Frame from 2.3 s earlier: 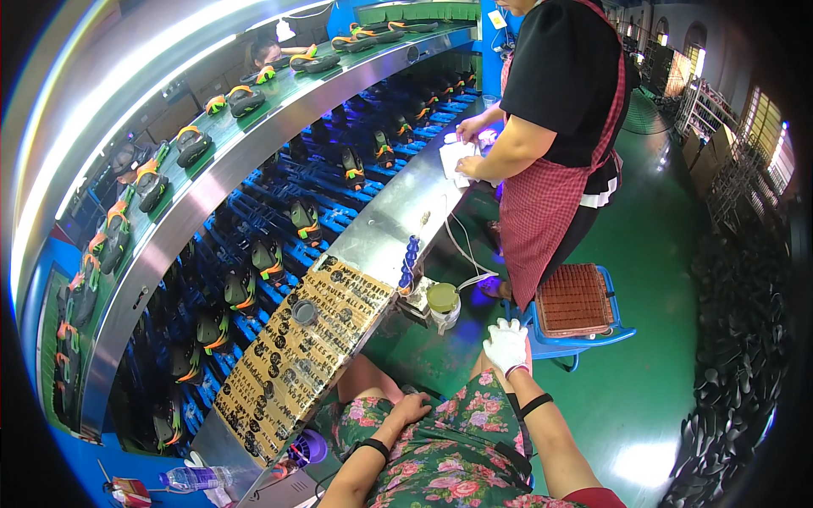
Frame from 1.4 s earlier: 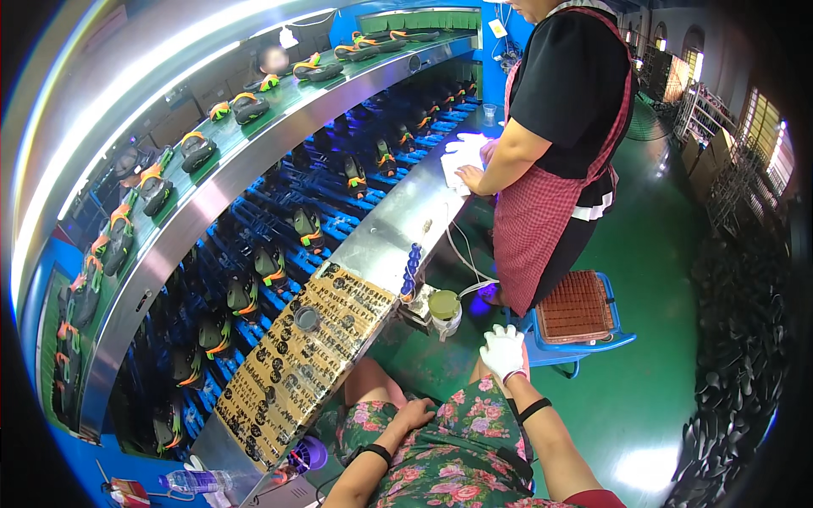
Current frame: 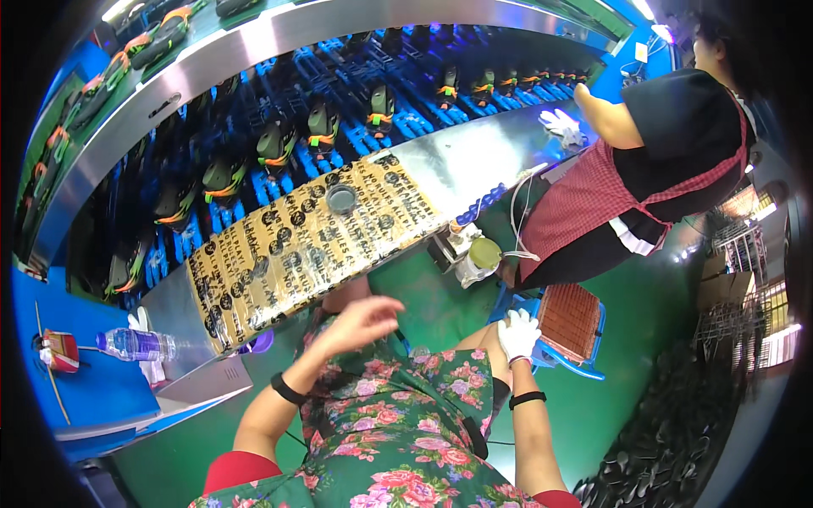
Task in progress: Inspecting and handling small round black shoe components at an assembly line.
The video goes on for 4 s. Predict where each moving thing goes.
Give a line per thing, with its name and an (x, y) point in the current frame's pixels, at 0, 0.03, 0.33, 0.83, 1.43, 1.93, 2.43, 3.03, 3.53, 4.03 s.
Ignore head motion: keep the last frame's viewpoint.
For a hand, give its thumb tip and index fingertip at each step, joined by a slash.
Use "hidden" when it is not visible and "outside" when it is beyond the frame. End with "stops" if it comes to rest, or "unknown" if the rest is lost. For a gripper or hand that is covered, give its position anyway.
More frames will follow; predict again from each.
small round black cap: (340, 198) (340, 198) (340, 198) (345, 198) (349, 200) (348, 201) (338, 195) (330, 192) (322, 187) (343, 199)
left hand: (395, 323)/(399, 310) (389, 313)/(393, 301) (341, 210)/(329, 180) (356, 212)/(336, 174) (358, 216)/(343, 180) (359, 212)/(338, 180) (352, 205)/(329, 177) (345, 200)/(317, 171) (334, 191)/(307, 172) (357, 209)/(337, 180)
right hand: (504, 325)/(512, 315) (502, 324)/(511, 313) (498, 300)/(501, 292) (479, 264)/(495, 235) (473, 262)/(490, 237) (469, 263)/(487, 236) (469, 273)/(482, 247) (503, 326)/(513, 313) (512, 316)/(516, 309) (510, 318)/(514, 313)

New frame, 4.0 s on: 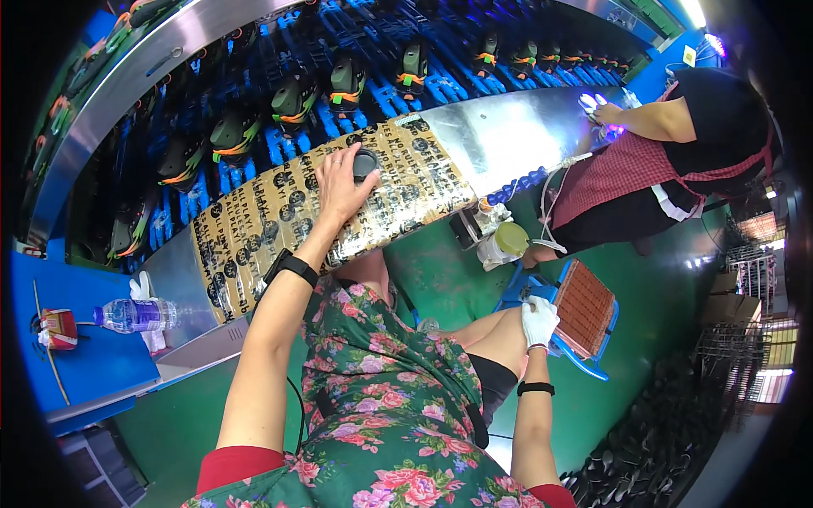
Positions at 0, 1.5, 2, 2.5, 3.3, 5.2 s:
left hand: (377, 176)/(358, 144) (377, 178)/(369, 164) (377, 176)/(368, 165) (374, 179)/(367, 164) (373, 178)/(366, 160) (369, 178)/(368, 170)

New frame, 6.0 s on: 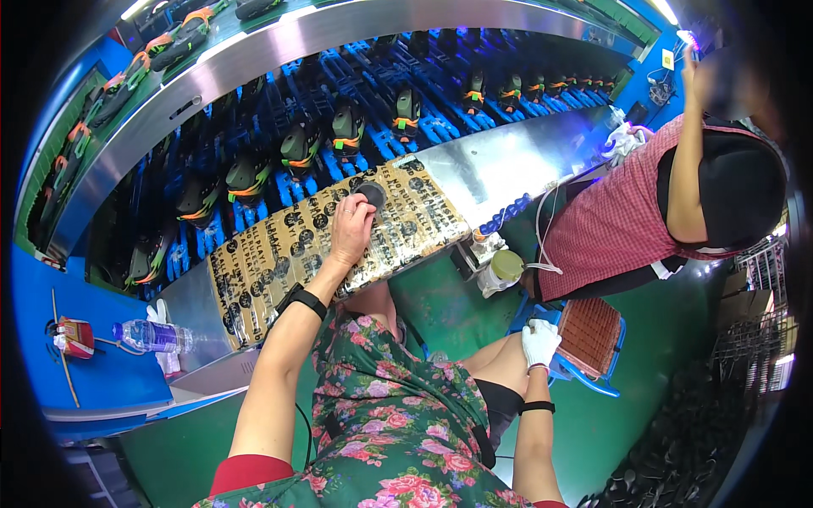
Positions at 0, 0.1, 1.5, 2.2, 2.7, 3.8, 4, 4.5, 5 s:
right hand: (528, 328)/(532, 325) (527, 328)/(531, 325) (523, 328)/(526, 326) (518, 325)/(522, 321) (517, 325)/(521, 321) (514, 323)/(518, 319) stops

